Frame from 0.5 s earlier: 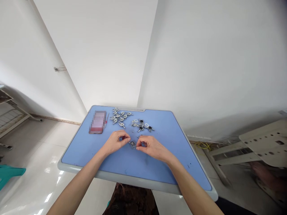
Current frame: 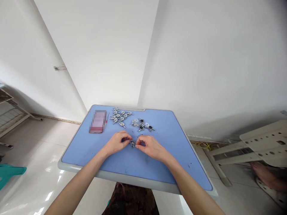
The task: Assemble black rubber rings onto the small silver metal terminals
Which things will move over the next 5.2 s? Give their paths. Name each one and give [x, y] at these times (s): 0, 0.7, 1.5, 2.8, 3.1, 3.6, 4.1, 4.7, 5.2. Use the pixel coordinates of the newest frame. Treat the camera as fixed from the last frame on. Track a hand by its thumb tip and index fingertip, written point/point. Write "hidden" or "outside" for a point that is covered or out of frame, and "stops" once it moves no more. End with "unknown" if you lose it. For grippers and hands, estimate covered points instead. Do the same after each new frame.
small silver metal terminal: [133, 144] [133, 144] [134, 145] [135, 150] stops
left hand: [128, 141]/[133, 141] [133, 144]/[135, 142] [134, 146]/[136, 144] [133, 150]/[134, 150] stops
right hand: [138, 145]/[138, 148] [136, 142]/[138, 145] [141, 146]/[140, 148] [141, 153]/[141, 154] [141, 153]/[141, 155] [141, 152]/[142, 154] [141, 152]/[142, 154] [163, 129]/[162, 130] [162, 128]/[161, 129]

